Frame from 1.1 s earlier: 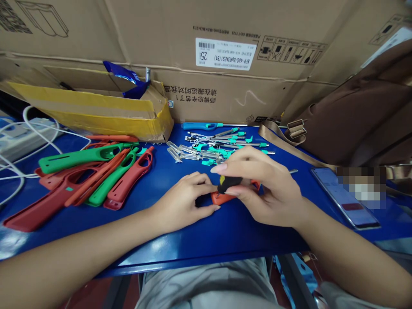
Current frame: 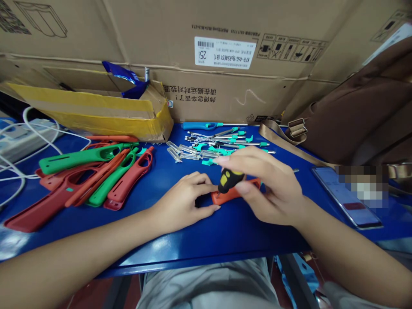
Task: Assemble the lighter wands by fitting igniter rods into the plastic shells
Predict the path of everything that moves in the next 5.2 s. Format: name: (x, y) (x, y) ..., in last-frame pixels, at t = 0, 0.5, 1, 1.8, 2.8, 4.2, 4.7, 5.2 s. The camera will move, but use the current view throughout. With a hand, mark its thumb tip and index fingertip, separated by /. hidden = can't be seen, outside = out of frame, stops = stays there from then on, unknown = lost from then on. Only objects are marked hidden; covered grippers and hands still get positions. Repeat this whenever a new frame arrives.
black and yellow screwdriver: hidden (230, 180) (233, 177) hidden (275, 160) (204, 120) (205, 119) (233, 109)
orange lighter wand: (251, 185) (233, 194) (253, 185) (232, 195) (253, 189) (203, 123) (202, 122) (214, 122)
left hand: (219, 206)/(223, 196) (220, 207)/(224, 194) (219, 206)/(225, 193) (220, 206)/(223, 195) (215, 206)/(224, 190) (201, 183)/(206, 171) stops
right hand: (232, 189)/(216, 167) (234, 183)/(215, 172) (233, 185)/(221, 163) (228, 188)/(214, 171) (255, 165)/(252, 150) (204, 127)/(203, 121) (204, 123)/(206, 121) (232, 115)/(229, 113)

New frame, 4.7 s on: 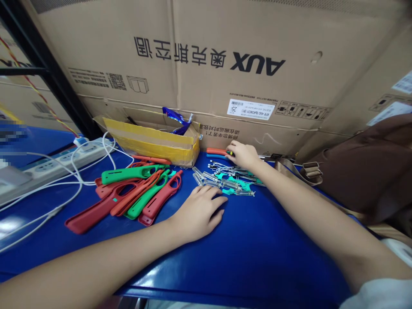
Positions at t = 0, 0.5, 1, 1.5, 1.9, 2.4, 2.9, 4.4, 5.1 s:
black and yellow screwdriver: (230, 153) (255, 148) (282, 170) (285, 172) (297, 185) stops
orange lighter wand: (224, 153) (235, 154) stops
red lighter shell base half: (161, 198) (161, 198) (161, 198) (161, 198) (172, 197) (186, 196) (230, 235) (238, 225) (236, 225)
red lighter shell cover half: hidden hidden hidden hidden hidden hidden (231, 228) (238, 204) (235, 207)
left hand: (224, 210)/(229, 201) (223, 211)/(229, 202) (222, 210)/(229, 202) (223, 211)/(230, 204) (186, 188)/(186, 179) (185, 205)/(187, 197) (236, 252)/(231, 223) (227, 210)/(234, 207) (226, 218)/(228, 207)
right hand: (226, 155)/(227, 152) (252, 151)/(249, 149) (279, 175)/(276, 164) (274, 179)/(274, 177) (267, 195)/(264, 184) (252, 209)/(250, 206) (237, 254)/(243, 232) (251, 215)/(258, 220) (248, 217)/(245, 214)

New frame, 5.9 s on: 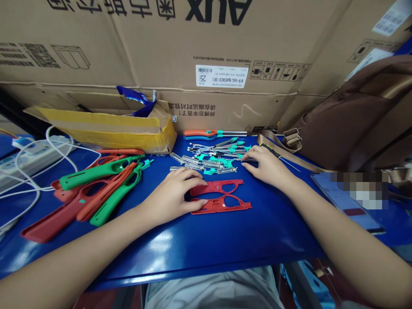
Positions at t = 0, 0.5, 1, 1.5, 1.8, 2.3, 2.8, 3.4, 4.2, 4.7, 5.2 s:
red lighter shell base half: (220, 205) (220, 205) (219, 204) (205, 195) (204, 195) (210, 195) (209, 196) (208, 195) (206, 198) stops
red lighter shell cover half: (216, 187) (210, 179) stops
metal igniter rod with wires: (241, 160) (242, 156) (241, 151) (235, 169) (233, 172) (233, 190) (234, 196) (234, 193) (229, 194) (227, 195) (229, 199)
left hand: (206, 202)/(208, 187) (211, 218)/(220, 197) (208, 212)/(211, 203) (196, 203)/(198, 194) (204, 184)/(205, 183) (203, 193)/(207, 191) (207, 203)/(207, 192) (207, 204)/(207, 193) (205, 203)/(207, 192) (203, 200)/(204, 199) (204, 196)/(204, 198)
right hand: (244, 163)/(242, 162) (245, 159)/(245, 160) (246, 154)/(246, 153) (238, 166)/(238, 171) (236, 173)/(237, 175) (237, 191)/(236, 192) (238, 199)/(238, 200) (235, 195)/(236, 194) (229, 194)/(230, 194) (226, 194)/(227, 198) (224, 203)/(228, 207)

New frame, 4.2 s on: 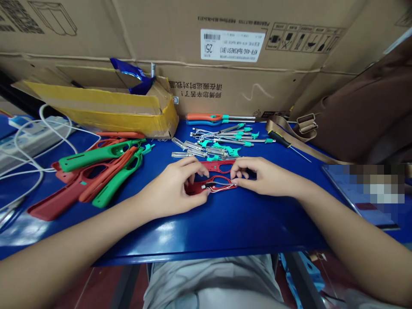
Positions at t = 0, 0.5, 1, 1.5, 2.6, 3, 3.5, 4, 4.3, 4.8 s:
metal igniter rod with wires: (233, 183) (230, 183) (232, 187) (233, 187) (247, 185) (248, 184) (244, 184) (242, 185) (241, 185) hidden
teal plastic trigger piece: hidden hidden hidden (233, 154) (239, 155) (242, 155) (228, 164) (218, 180) (223, 179) (220, 183)
left hand: (207, 190)/(209, 180) (205, 187)/(206, 187) (206, 184)/(206, 185) (205, 184)/(209, 187) (203, 188)/(208, 189) (206, 190)/(210, 190) (212, 184)/(219, 167) (215, 184)/(213, 184) (210, 188)/(212, 183) (208, 188)/(211, 186)
right hand: (233, 183)/(233, 182) (229, 183)/(231, 187) (227, 191)/(231, 196) (224, 189)/(224, 189) (246, 157)/(241, 153) (249, 158)/(245, 154) (235, 166)/(238, 170) (225, 185)/(224, 185) (232, 183)/(233, 186) (230, 185)/(231, 190)

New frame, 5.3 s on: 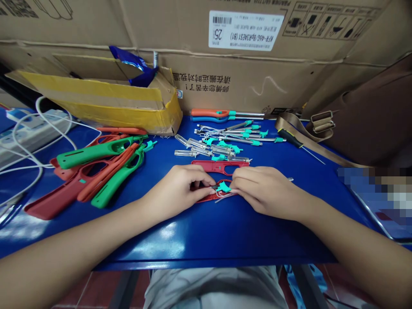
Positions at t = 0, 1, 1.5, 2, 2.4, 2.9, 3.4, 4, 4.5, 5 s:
red lighter shell base half: (212, 193) (212, 196) (216, 192) (221, 187) (213, 187) (220, 188) (218, 192) (215, 192) (215, 200) (215, 200)
clear fuel tube with valve: (185, 153) (185, 153) (185, 153) (185, 153) (185, 153) (185, 153) (185, 153) (185, 153) (185, 158) (206, 175)
left hand: (214, 189)/(218, 189) (215, 192)/(218, 187) (213, 191)/(217, 189) (215, 204)/(222, 188) (213, 198)/(218, 183) (213, 202)/(219, 193) (213, 200)/(219, 197) (210, 182)/(214, 179) (190, 159)/(189, 156) (212, 177)/(209, 175)
right hand: (236, 189)/(234, 193) (235, 192)/(233, 197) (231, 189)/(231, 192) (230, 187)/(234, 187) (232, 186)/(235, 186) (231, 185)/(233, 187) (232, 199)/(229, 198) (233, 188)/(234, 185) stops

